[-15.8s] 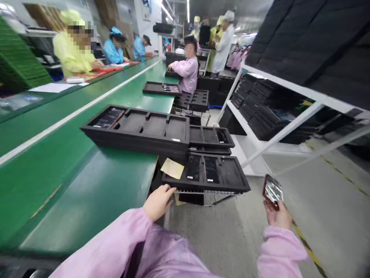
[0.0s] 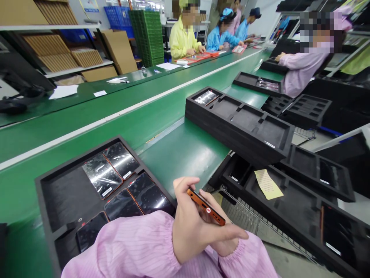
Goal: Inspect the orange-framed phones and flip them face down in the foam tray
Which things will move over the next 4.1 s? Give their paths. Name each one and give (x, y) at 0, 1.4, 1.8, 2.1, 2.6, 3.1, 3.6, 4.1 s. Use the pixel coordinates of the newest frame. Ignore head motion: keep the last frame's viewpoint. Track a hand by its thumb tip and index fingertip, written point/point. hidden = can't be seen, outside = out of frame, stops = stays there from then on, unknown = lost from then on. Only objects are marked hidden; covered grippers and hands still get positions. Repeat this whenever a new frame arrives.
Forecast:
orange-framed phone: (206, 206) (336, 227) (353, 232) (253, 215) (235, 223) (233, 225) (234, 229) (235, 223)
left hand: (254, 239)/(198, 181) (211, 198)/(211, 191) (214, 197)/(214, 191) (255, 254)/(272, 218) (244, 237)/(228, 209) (242, 240)/(228, 211) (244, 245)/(229, 216) (243, 234)/(228, 209)
right hand: (210, 200)/(199, 192) (319, 227)/(349, 237) outside/(331, 218) (246, 200)/(240, 205) (233, 213)/(225, 221) (230, 213)/(222, 220) (232, 213)/(224, 223) (233, 216)/(221, 225)

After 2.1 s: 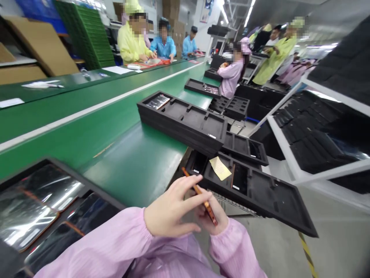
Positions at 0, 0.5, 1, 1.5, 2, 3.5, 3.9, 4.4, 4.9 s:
orange-framed phone: (200, 196) (170, 216) (167, 216) (167, 218) (165, 213) (165, 231) (167, 232) (172, 235) (172, 233)
left hand: (201, 229)/(209, 193) (176, 219)/(170, 199) (173, 223)/(170, 201) (173, 228)/(169, 205) (174, 217)/(169, 200) (176, 230)/(162, 249) (177, 230)/(165, 248) (182, 233)/(174, 255) (184, 231)/(174, 253)
right hand: (196, 185)/(193, 191) (179, 201)/(176, 211) (176, 202)/(173, 211) (178, 201)/(174, 214) (176, 204)/(171, 217) (167, 196)/(165, 200) (168, 197)/(165, 200) (170, 200)/(165, 202) (167, 202)/(164, 205)

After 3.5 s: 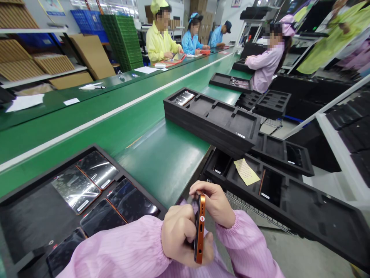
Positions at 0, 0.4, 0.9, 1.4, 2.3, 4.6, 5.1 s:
orange-framed phone: (199, 228) (201, 229) (206, 233) (206, 231) (302, 209) (290, 190) (290, 190)
black foam tray: (290, 201) (290, 201) (290, 201) (290, 201) (290, 201) (275, 185) (253, 174)
left hand: (202, 229)/(190, 243) (203, 229)/(192, 244) (208, 233)/(201, 253) (211, 232)/(202, 251) (188, 196)/(186, 199) unknown
right hand: (193, 193)/(190, 197) (194, 194)/(190, 196) (196, 197)/(190, 199) (192, 199)/(189, 201) (324, 206)/(318, 209) (229, 166)/(235, 167) (207, 161)/(213, 161)

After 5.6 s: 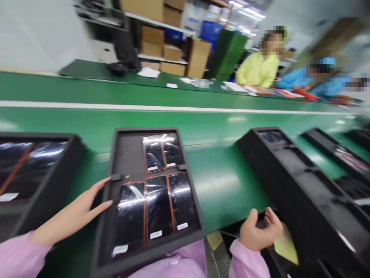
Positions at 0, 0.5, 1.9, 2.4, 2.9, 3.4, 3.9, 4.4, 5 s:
orange-framed phone: (154, 153) (154, 153) (152, 144) (127, 149) stops
orange-framed phone: (172, 150) (172, 150) (172, 150) (164, 145) (167, 140) (167, 139) (157, 148) stops
orange-framed phone: (129, 219) (129, 219) (124, 206) (97, 226) (114, 216) (119, 218) stops
orange-framed phone: (158, 208) (158, 208) (158, 208) (158, 208) (158, 208) (158, 208) (159, 201) (142, 206) (152, 203)
orange-framed phone: (183, 202) (183, 202) (183, 202) (183, 202) (183, 202) (183, 202) (183, 202) (177, 196) (192, 196)
left hand: (111, 199)/(111, 178) (88, 229)/(82, 205) (129, 212)/(123, 187) (87, 217)/(90, 193) (143, 220)/(135, 201) (156, 216)/(146, 198) (157, 222)/(158, 190) (153, 216)/(151, 192) (154, 217)/(149, 195)
right hand: (252, 209)/(268, 207) (169, 152)/(182, 142) (153, 139)/(154, 137) (158, 143)/(164, 135) (158, 146)/(168, 138) (172, 135)/(173, 128) (162, 138)/(163, 125) (168, 206)/(170, 179) (195, 188)/(194, 173)

